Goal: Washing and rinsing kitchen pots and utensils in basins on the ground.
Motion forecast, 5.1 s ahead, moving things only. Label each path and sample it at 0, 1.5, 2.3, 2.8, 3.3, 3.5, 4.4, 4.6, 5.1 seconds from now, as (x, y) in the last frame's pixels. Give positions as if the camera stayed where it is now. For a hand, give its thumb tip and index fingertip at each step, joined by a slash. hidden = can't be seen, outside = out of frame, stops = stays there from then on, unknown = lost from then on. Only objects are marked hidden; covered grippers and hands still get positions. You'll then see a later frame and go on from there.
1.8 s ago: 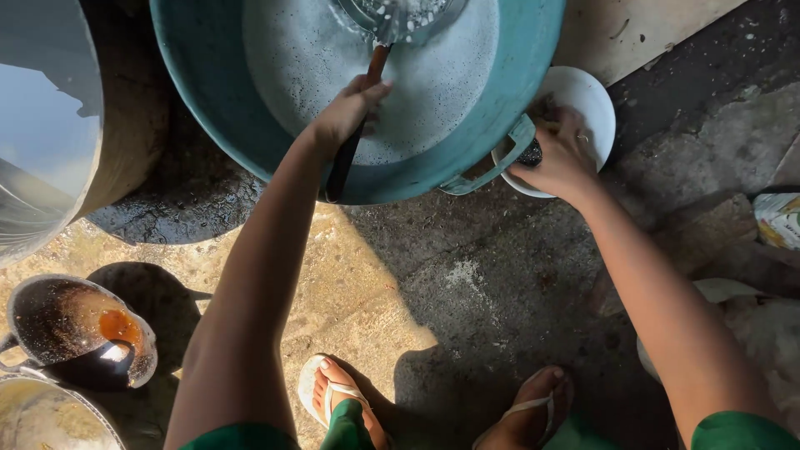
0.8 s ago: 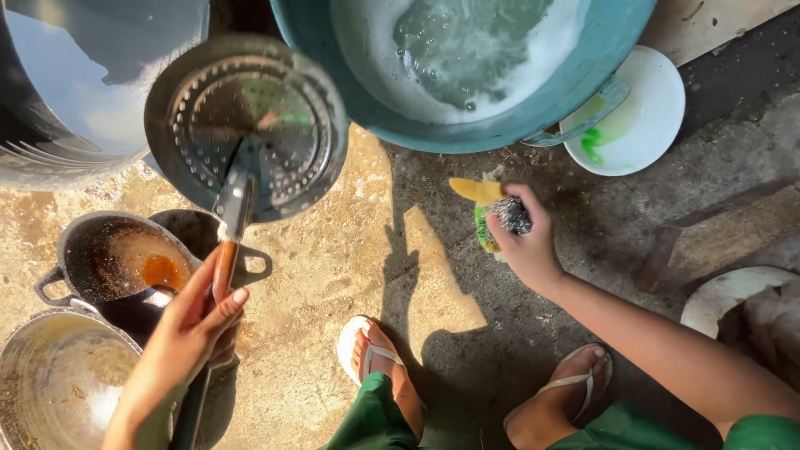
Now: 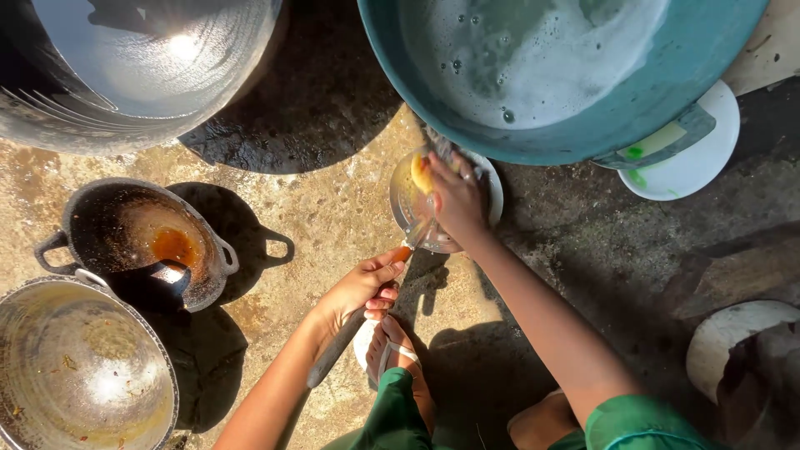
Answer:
perforated metal skimmer with wooden handle: (422, 228) (437, 227) (429, 218) (416, 229) (427, 237) (417, 234) (433, 243) (412, 234) (416, 258)
yellow sponge with steel wool scourer: (428, 175) (453, 198) (492, 265) (515, 227) (485, 203) (455, 221) (482, 201) (429, 253) (418, 241)
left hand: (403, 265)/(410, 248) (425, 276)/(426, 296) (401, 272)/(387, 275) (400, 268)/(387, 268) (413, 272)/(404, 284) (409, 271)/(393, 284) (414, 272)/(402, 283) (407, 265)/(400, 281) (405, 292)/(395, 304)
right hand: (442, 190)/(424, 164) (448, 197)/(450, 183) (516, 201)/(499, 188) (517, 195)/(501, 184) (465, 198)/(468, 203) (448, 204)/(453, 205) (470, 188)/(471, 191) (435, 227)/(441, 228) (420, 192)/(428, 194)

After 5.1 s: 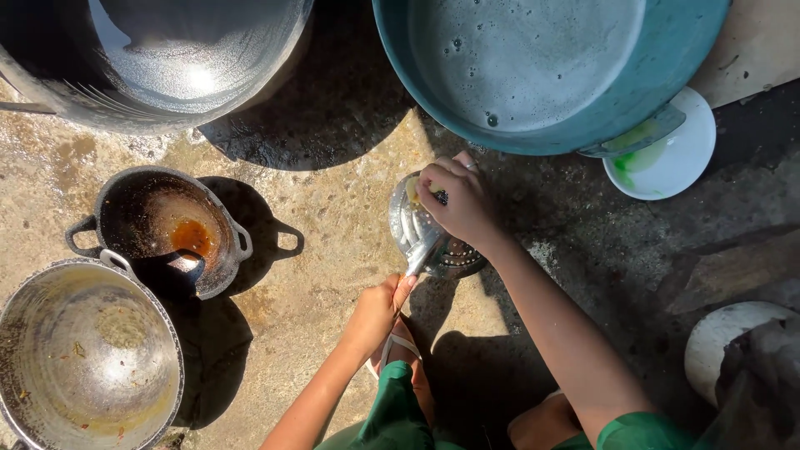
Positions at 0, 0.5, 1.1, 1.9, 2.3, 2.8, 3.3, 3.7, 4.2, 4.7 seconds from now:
perforated metal skimmer with wooden handle: (422, 247) (402, 201) (505, 82) outside (569, 7) (537, 29) (503, 6) (510, 28) (583, 32) outside
yellow sponge with steel wool scourer: (428, 194) (423, 244) (500, 150) (520, 91) (540, 118) (667, 165) (650, 164) stops
left hand: (412, 278)/(401, 293) (394, 256)/(395, 266) (469, 203)/(453, 151) (502, 132)/(498, 133) (522, 153)/(507, 130) (534, 71)/(521, 72) (493, 40)/(494, 57) (490, 62)/(499, 87) (393, 77)/(390, 44) (265, 108)/(263, 102)
right hand: (428, 181)/(435, 183) (446, 215)/(438, 209) (496, 111)/(477, 107) (506, 53)/(516, 54) (535, 83)/(542, 91) (686, 118)/(730, 109) (532, 62)/(530, 73) (501, 77)/(490, 104) (606, 84)/(611, 92) outside

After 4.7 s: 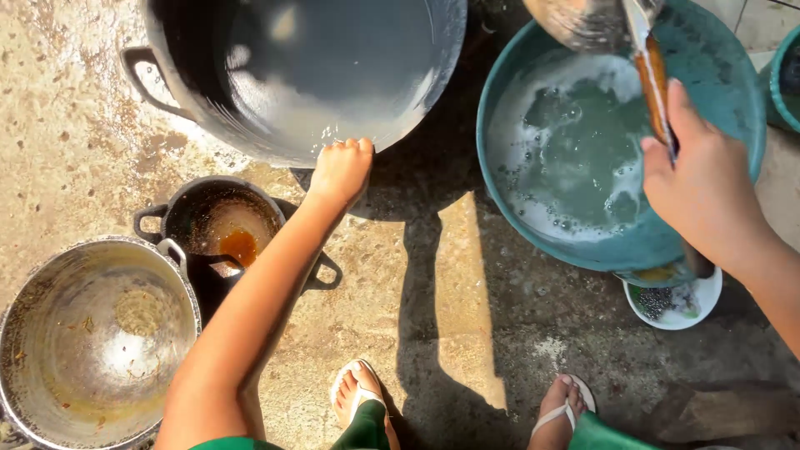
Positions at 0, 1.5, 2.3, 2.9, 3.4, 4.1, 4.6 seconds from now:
perforated metal skimmer with wooden handle: (635, 22) (327, 85) stops
small black two-handled wok: (225, 231) (225, 231) (305, 248) (423, 242) (430, 222) (436, 221) (434, 229)
left hand: (355, 159)/(354, 153) (325, 200)/(321, 190) (317, 304)/(313, 290) (400, 286)/(401, 275) (408, 268)/(410, 256) (416, 266)/(412, 255) (413, 279)/(405, 260)
right hand: (642, 147)/(669, 84) (358, 150)/(357, 149) (377, 293)/(392, 294) (606, 179)/(605, 186) (443, 235)/(453, 247) (519, 179)/(510, 209) (627, 271)/(622, 280)

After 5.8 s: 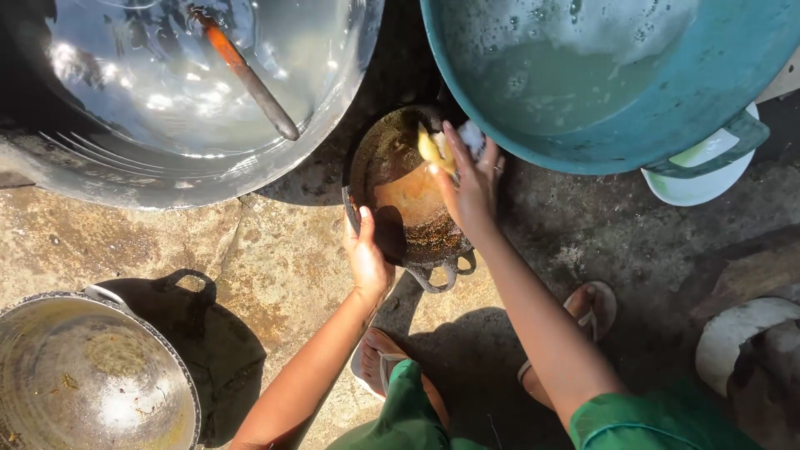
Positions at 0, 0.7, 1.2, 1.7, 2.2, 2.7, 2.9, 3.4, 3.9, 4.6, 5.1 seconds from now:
yellow sponge with steel wool scourer: (450, 146) (433, 180) (369, 175) (313, 196) (405, 198) (372, 144) (425, 181) (422, 199) (420, 199) (405, 215) (397, 208)
small black two-handled wok: (419, 188) (412, 193) (397, 183) (393, 190) (391, 190) (398, 194) (401, 199) (403, 193) (402, 195) (410, 203) (407, 216)
left hand: (366, 209)/(365, 192) (355, 209)/(358, 199) (339, 198)/(342, 187) (309, 202)/(339, 190) (338, 195)/(335, 180) (352, 206)/(348, 189) (348, 200)/(340, 188) (346, 194)/(342, 181) (343, 205)/(339, 192) (365, 210)/(351, 189) (407, 254)/(375, 221)
right hand: (432, 175)/(448, 137) (431, 195)/(412, 164) (385, 198)/(372, 176) (332, 211)/(314, 182) (406, 205)/(394, 194) (389, 179)/(392, 175) (423, 195)/(408, 181) (435, 202)/(411, 170) (424, 228)/(399, 209) (421, 239)/(403, 196) (412, 218)/(412, 186)

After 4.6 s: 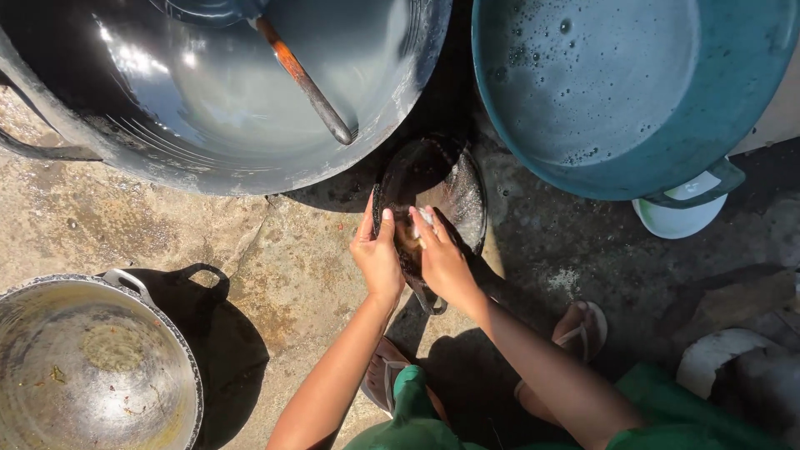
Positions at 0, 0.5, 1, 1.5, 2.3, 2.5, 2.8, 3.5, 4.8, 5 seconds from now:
yellow sponge with steel wool scourer: (420, 222) (420, 216) (542, 213) (634, 85) (418, 180) (429, 248) (549, 198) outside hidden hidden
small black two-handled wok: (431, 210) (431, 220) (445, 221) (414, 208) (446, 219) (444, 221) (468, 252) (633, 75) (574, 14) (532, 23)
left hand: (390, 212)/(377, 192) (432, 253)/(405, 221) (355, 212)/(350, 194) (346, 223)/(347, 208) (394, 220)/(397, 197) (383, 236)/(390, 225) (388, 264)/(397, 246) (656, 123)/(645, 117) (536, 43)/(523, 30) (519, 55)/(514, 51)
right hand: (434, 246)/(421, 205) (433, 223)/(432, 196) (524, 211)/(509, 197) (640, 47)/(632, 65) (411, 220)/(390, 191) (435, 261)/(412, 247) (516, 212)/(489, 173) (759, 18)/outside (568, 49)/(565, 34) (538, 87)/(521, 61)

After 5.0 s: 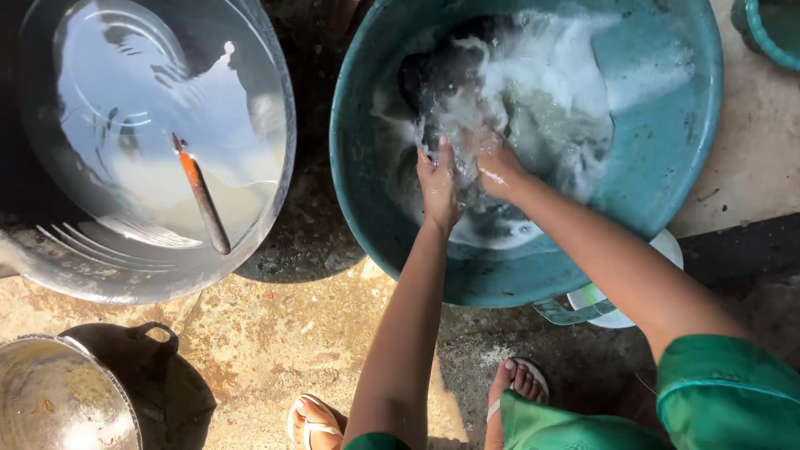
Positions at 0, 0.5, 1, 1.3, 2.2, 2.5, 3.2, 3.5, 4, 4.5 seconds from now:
small black two-handled wok: (460, 106) (387, 74) (101, 150) (173, 108) (194, 69) (209, 133) outside hidden hidden hidden
left hand: (445, 140)/(448, 130) (379, 155)/(362, 104) (81, 186)/(39, 161) (175, 153)/(152, 144) (194, 138)/(182, 146) (173, 171)/(157, 159) outside unknown
right hand: (484, 160)/(466, 133) (440, 215)/(436, 127) (227, 201)/(182, 192) (253, 151)/(201, 141) (266, 149)/(235, 122) (266, 211)/(266, 204) (666, 149)/outside unknown

